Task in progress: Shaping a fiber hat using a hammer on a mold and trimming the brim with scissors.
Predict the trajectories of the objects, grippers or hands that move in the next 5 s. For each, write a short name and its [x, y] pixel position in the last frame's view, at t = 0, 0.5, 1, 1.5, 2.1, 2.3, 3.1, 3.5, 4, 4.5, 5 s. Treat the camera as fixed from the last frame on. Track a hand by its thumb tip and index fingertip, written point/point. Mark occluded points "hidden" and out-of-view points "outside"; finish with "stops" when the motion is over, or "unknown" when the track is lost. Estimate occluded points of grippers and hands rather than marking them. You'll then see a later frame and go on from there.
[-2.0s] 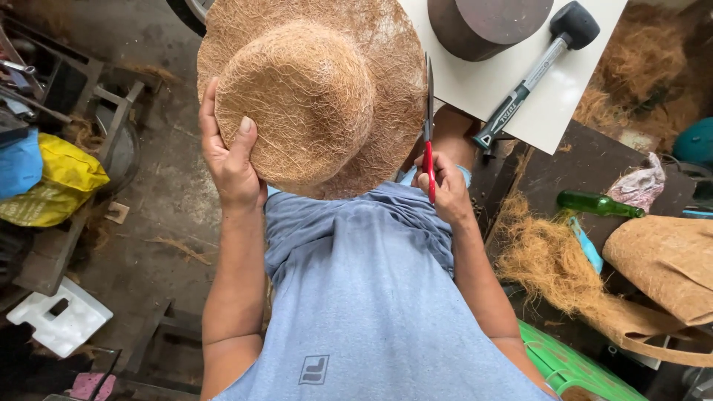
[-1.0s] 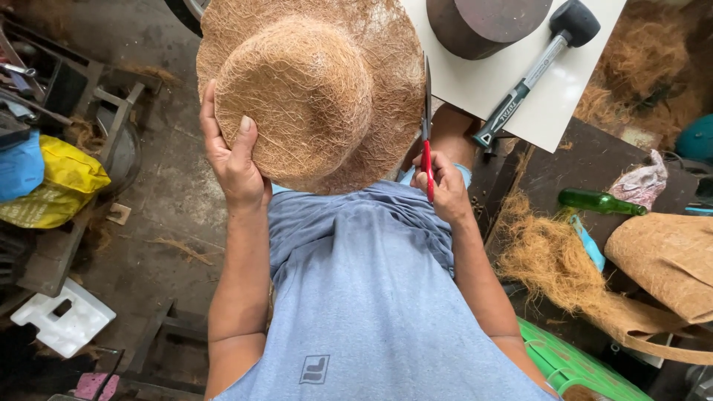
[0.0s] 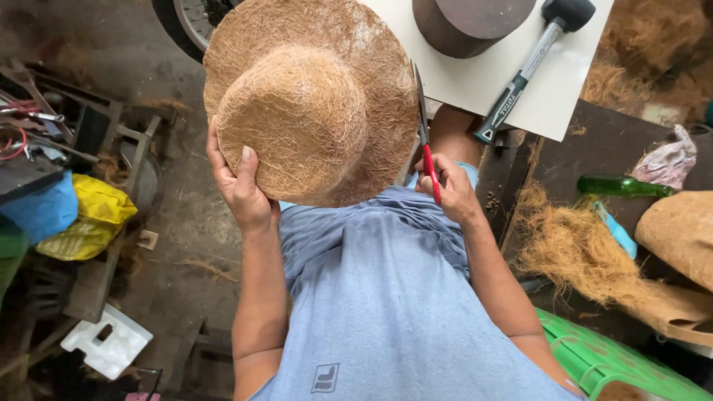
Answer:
brown fiber hat: [309, 102] [313, 104] [311, 104] [337, 114] [339, 120] [321, 107] [305, 101] [304, 104] stops
red-handled scissors: [424, 136] [424, 135] [431, 131] [451, 112] [455, 106] [442, 105] [426, 132] stops
left hand: [247, 147]/[211, 121] [247, 149]/[211, 122] [245, 149]/[209, 122] [274, 142]/[243, 110] [296, 155]/[244, 124] [272, 149]/[225, 122] [261, 140]/[205, 110] [261, 143]/[205, 113] [264, 149]/[207, 119] stops
right hand: [419, 180]/[416, 168] [420, 180]/[417, 168] [426, 177]/[424, 162] [432, 157]/[434, 138] [417, 151]/[431, 131] [416, 152]/[422, 138] [418, 178]/[415, 163] [418, 178]/[414, 164] [417, 181]/[416, 169] [426, 178]/[421, 164] [424, 178]/[421, 164]

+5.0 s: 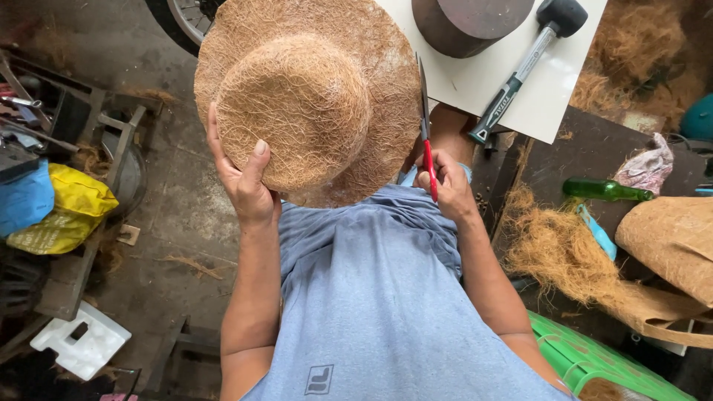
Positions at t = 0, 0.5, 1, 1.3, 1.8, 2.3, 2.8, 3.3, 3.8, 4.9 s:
left hand: [261, 145]/[204, 107] [264, 149]/[208, 112] [255, 148]/[200, 110] [255, 147]/[203, 106] [272, 149]/[218, 105] [271, 148]/[219, 104] [267, 149]/[213, 105] [268, 152]/[214, 104] [267, 152]/[217, 101] [270, 154]/[221, 101]
right hand: [420, 175]/[417, 161] [417, 174]/[417, 163] [425, 173]/[422, 160] [426, 173]/[422, 159] [427, 172]/[424, 159] [426, 172]/[425, 163] [427, 173]/[428, 166] [426, 175]/[429, 169] [436, 176]/[435, 166] [433, 177]/[433, 167]

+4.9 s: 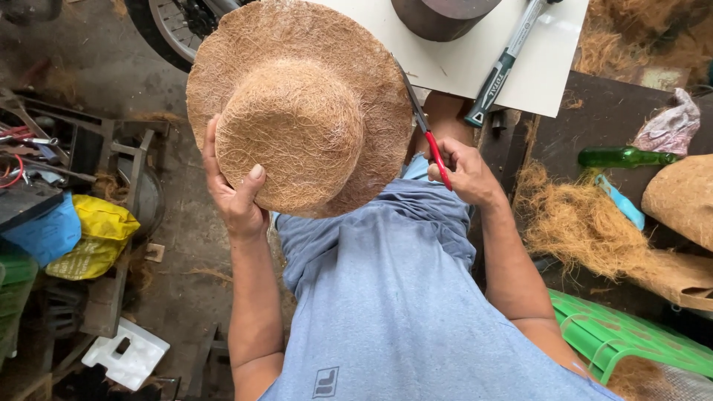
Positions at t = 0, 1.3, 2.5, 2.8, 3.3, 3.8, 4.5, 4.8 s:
brown fiber hat: [297, 111] [323, 144] [281, 113] [278, 113] [277, 113] [281, 116] [289, 118] [305, 125]
red-handled scissors: [423, 124] [423, 106] [406, 128] [406, 128] [409, 126] [412, 123] [424, 118] [432, 108]
left hand: [257, 167]/[203, 122] [280, 182]/[246, 159] [235, 152]/[193, 131] [233, 152]/[193, 130] [229, 155]/[187, 132] [234, 160]/[190, 131] [244, 168]/[201, 126] [263, 174]/[228, 124]
right hand: [429, 168]/[430, 156] [393, 151]/[406, 131] [402, 172]/[403, 162] [404, 171]/[404, 162] [406, 172]/[405, 163] [413, 170]/[408, 156] [425, 166]/[418, 150] [427, 154]/[420, 143]

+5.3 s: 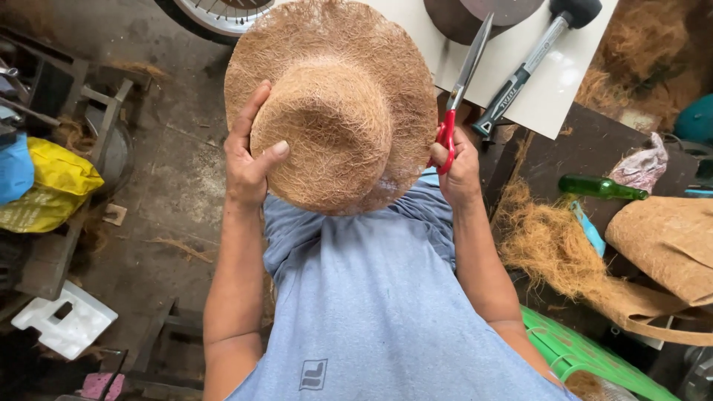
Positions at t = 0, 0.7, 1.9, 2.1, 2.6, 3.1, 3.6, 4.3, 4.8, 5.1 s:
brown fiber hat: [330, 109] [290, 74] [299, 69] stops
red-handled scissors: [456, 99] [426, 127] [412, 120] [412, 121] [420, 120] [414, 123] [415, 123] [414, 122] [416, 123] [411, 126]
left hand: [287, 144]/[262, 86] [232, 96]/[194, 79] [251, 96]/[203, 81] [255, 94]/[205, 78] [246, 104]/[205, 94] [250, 104]/[207, 89] [253, 102]/[207, 85] [254, 106]/[210, 92] [249, 106]/[209, 97] [248, 98]/[208, 97]
right hand: [429, 141]/[437, 132] [416, 166]/[413, 158] [399, 160]/[397, 153] [399, 160]/[399, 153] [406, 158]/[402, 151] [404, 162]/[399, 153] stops

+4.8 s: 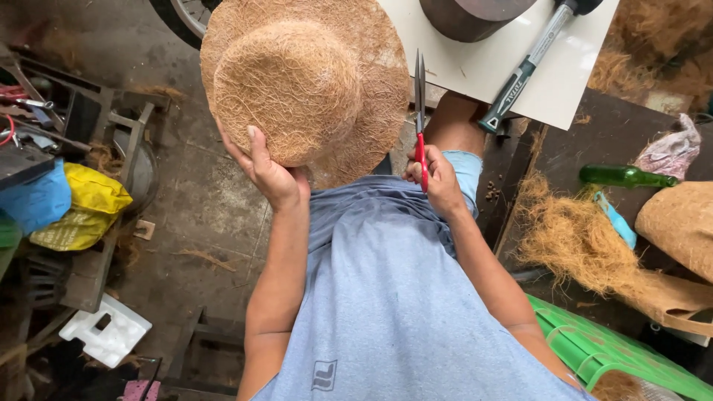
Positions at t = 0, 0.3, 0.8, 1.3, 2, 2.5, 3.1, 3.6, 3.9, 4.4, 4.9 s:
brown fiber hat: [302, 87] [299, 84] [318, 78] [325, 79] [357, 110] [371, 125] [361, 114] [377, 116] [374, 114] [364, 117] [368, 123]
red-handled scissors: [420, 125] [415, 127] [472, 105] [446, 102] [565, 23] outside outside outside outside outside [513, 1]
left hand: [253, 122]/[216, 116] [250, 114]/[215, 116] [289, 142]/[240, 97] [321, 156]/[275, 110] [321, 174]/[298, 114] [338, 176]/[327, 126] [338, 170]/[324, 120] [349, 167]/[338, 119] [350, 164]/[336, 116] [343, 168]/[330, 120] [346, 169]/[335, 124]
right hand: [411, 163]/[408, 155] [408, 167]/[406, 158] [442, 153]/[441, 131] [407, 158]/[420, 124] [489, 81]/[518, 58] [473, 68]/[495, 44] [471, 70]/[489, 45] [483, 52]/[507, 32] [499, 46]/[525, 26] [472, 69]/[491, 42] [475, 71]/[489, 47]

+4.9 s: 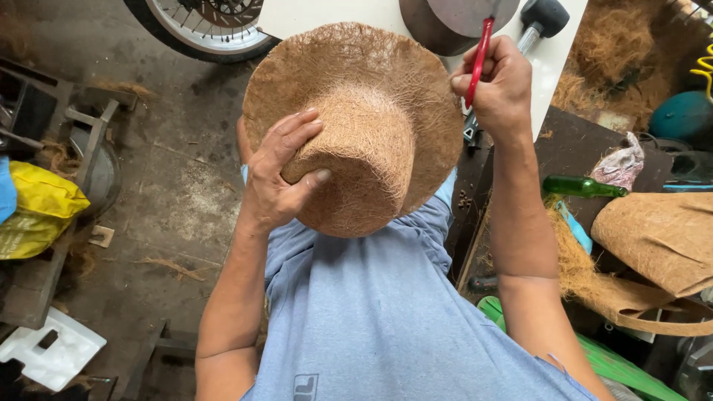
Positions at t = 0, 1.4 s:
brown fiber hat: [352, 128] [373, 129]
red-handled scissors: [489, 20] [511, 19]
right hand: [453, 83]/[467, 61] [461, 73]/[479, 53]

